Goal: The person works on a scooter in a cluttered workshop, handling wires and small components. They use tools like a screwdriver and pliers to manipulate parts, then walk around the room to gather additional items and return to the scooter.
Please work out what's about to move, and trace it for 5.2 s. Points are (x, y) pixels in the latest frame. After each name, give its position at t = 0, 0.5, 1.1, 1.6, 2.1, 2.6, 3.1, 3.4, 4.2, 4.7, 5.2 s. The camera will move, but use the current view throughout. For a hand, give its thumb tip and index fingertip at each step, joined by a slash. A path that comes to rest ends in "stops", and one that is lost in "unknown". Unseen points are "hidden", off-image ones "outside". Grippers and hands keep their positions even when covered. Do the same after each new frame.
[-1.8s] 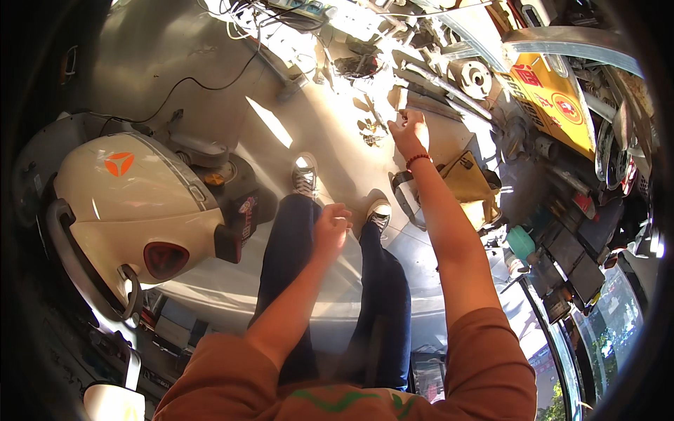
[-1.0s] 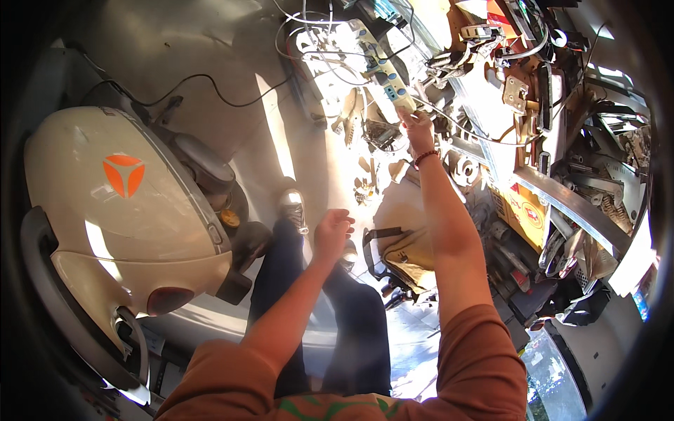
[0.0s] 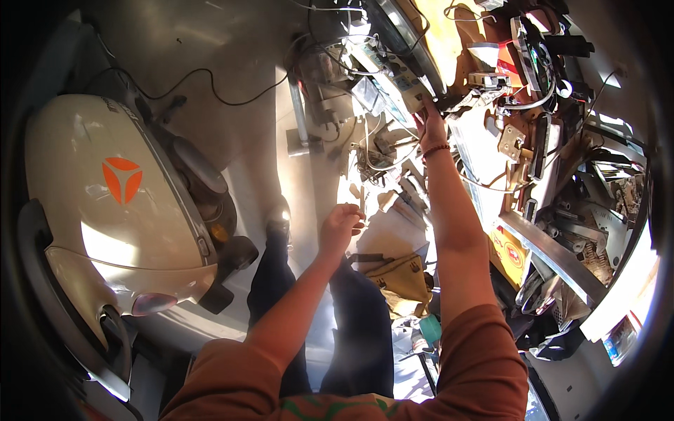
white power strip: (396, 76) (370, 87) stops
black charger brick with cable: hidden hidden (362, 104) (349, 127) (333, 159) (306, 158) (299, 154) (307, 148) (330, 144) (314, 142) (250, 132)
black and red box: hidden hidden hidden hidden hidden hidden hidden hidden (373, 147) (341, 151) (271, 137)
left hand: (355, 216)/(358, 210) (355, 216)/(359, 210) (347, 212)/(350, 207) (331, 196)/(335, 188) (323, 169)/(324, 160) (302, 169)/(296, 163) (292, 165)/(293, 161) (300, 161)/(304, 155) (327, 160)/(334, 147) (315, 153)/(323, 145) (247, 137)/(259, 130)
right hand: (425, 98)/(420, 96) (416, 166)/(411, 160) (353, 120)/(378, 112) (366, 146)/(361, 144) (361, 180)/(355, 171) (378, 197)/(399, 173) (376, 191)/(388, 160) (372, 193)/(381, 163) (377, 159)/(385, 138) (374, 171)/(369, 143) (349, 180)/(351, 171)

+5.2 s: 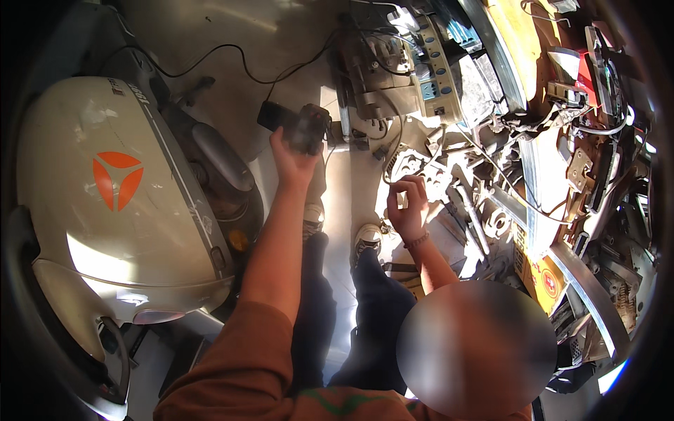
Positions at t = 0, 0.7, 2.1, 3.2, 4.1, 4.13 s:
black charger brick with cable: (284, 120) (290, 108) (302, 122) stops
black and red box: (310, 127) (313, 113) (320, 91) (320, 91) hidden hidden
left hand: (280, 125)/(295, 118) (289, 115)/(299, 112) (331, 177)/(333, 175) (264, 374)/(265, 367) (161, 384)/(166, 374) (159, 384)/(163, 374)
right hand: (397, 185)/(401, 177) (347, 157)/(344, 152) (362, 229)/(364, 216) (371, 287)/(367, 256) (447, 409)/(445, 387) (448, 410)/(447, 387)

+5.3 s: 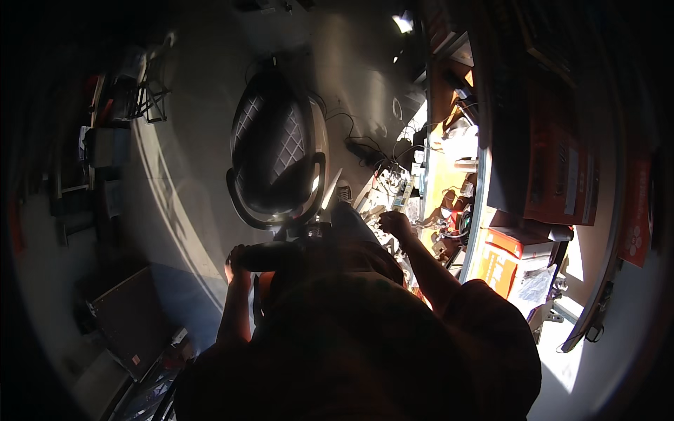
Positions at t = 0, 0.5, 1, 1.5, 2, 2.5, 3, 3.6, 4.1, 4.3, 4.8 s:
left hand: (238, 247)/(243, 244) (241, 244)/(249, 240) (226, 299)/(230, 299) (217, 305)/(222, 303) (161, 262)/(164, 260) (126, 205)/(130, 204) (101, 146)/(105, 146) (101, 110)/(104, 111) (106, 86)/(108, 88) (103, 66)/(106, 68) (114, 49)/(116, 51)
right hand: (382, 218)/(380, 218) (375, 192)/(372, 194) (265, 250)/(262, 243) (219, 253)/(218, 249) (154, 206)/(155, 204) (189, 143)/(191, 144) (184, 106)/(183, 108) (166, 71)/(166, 73) (128, 56)/(129, 56) (110, 53)/(112, 52) (111, 38)/(113, 38)

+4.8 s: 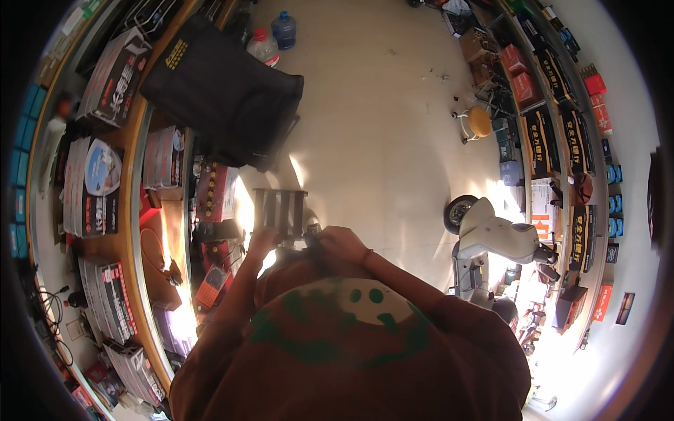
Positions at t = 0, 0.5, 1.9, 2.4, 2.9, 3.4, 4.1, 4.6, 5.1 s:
silver metal lock assembly: hidden hidden (442, 76) (442, 76) (442, 76) (442, 76) (437, 80) (450, 64) (447, 54)
left hand: (274, 230)/(275, 231) (275, 226)/(275, 224) (395, 69)/(394, 73) (431, 47)/(430, 50) (449, 34)/(448, 37) (448, 50)/(447, 52) (448, 56)/(446, 57) (449, 64)/(448, 64) (450, 56)/(447, 57)
right hand: (323, 241)/(321, 237) (330, 205)/(326, 204) (433, 113)/(431, 113) (465, 65)/(462, 66) (468, 63)/(466, 64) (456, 70)/(453, 72) (437, 79)/(438, 81) (453, 66)/(452, 68) (454, 100)/(458, 102)

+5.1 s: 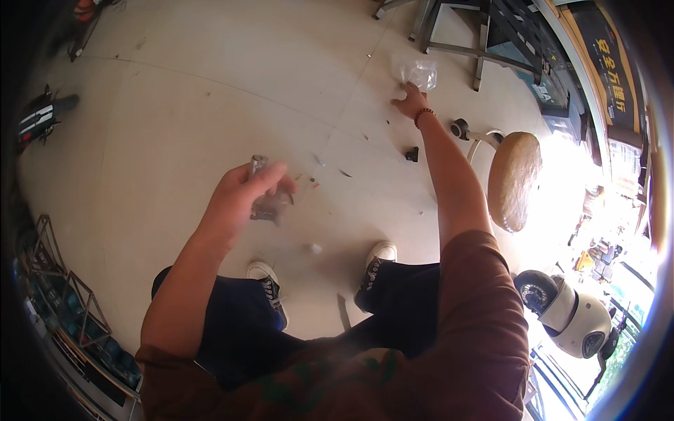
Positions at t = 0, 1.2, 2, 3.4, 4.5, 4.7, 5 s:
silver metal lock assembly: (262, 189) (272, 179) (296, 203) (260, 195) (276, 185) (231, 168) (214, 172)
clear plastic bag with red label: (417, 74) (343, 132) (362, 159) hidden hidden hidden hidden
black plastic switch housing: (412, 155) hidden hidden (412, 152) (304, 180) (254, 152) (229, 144)
left hand: (278, 170)/(278, 182) (286, 157)/(288, 160) (321, 183)/(312, 192) (277, 176)/(284, 172) (295, 171)/(299, 169) (248, 140)/(258, 137) (210, 137)/(224, 134)
right hand: (390, 100)/(395, 86) (391, 127)/(383, 127) (403, 118)/(396, 135) (413, 147)/(415, 142) (355, 158)/(352, 155) (368, 138)/(369, 132) (357, 138)/(356, 135)

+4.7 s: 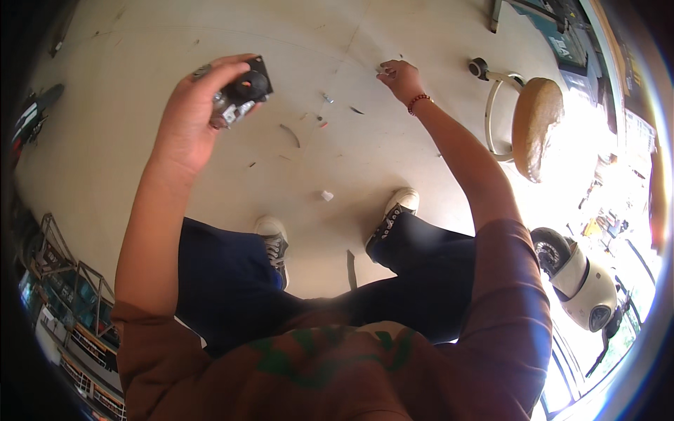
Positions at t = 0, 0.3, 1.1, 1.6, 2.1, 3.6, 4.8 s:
silver metal lock assembly: (222, 102) (201, 110) (219, 122) (203, 130) (197, 138) (205, 134) (221, 144)
black plastic switch housing: (250, 81) (219, 77) (249, 113) (234, 123) (226, 133) (234, 131) (246, 129)
small screw: (381, 71) (369, 74) (296, 85) (231, 103) hidden hidden hidden
small pale plastic scrap: (329, 99) (329, 99) hidden hidden hidden (327, 115) hidden
left hand: (241, 65)/(255, 64) (195, 68)/(212, 63) (246, 92)/(254, 90) (231, 95)/(234, 103) (221, 100)/(229, 116) (231, 99)/(235, 115) (251, 92)/(252, 112)
right hand: (381, 75)/(382, 69) (369, 75)/(368, 72) (307, 88)/(310, 83) (259, 89)/(252, 81) (312, 112)/(312, 111) (331, 116)/(328, 110) (302, 151)/(310, 146)

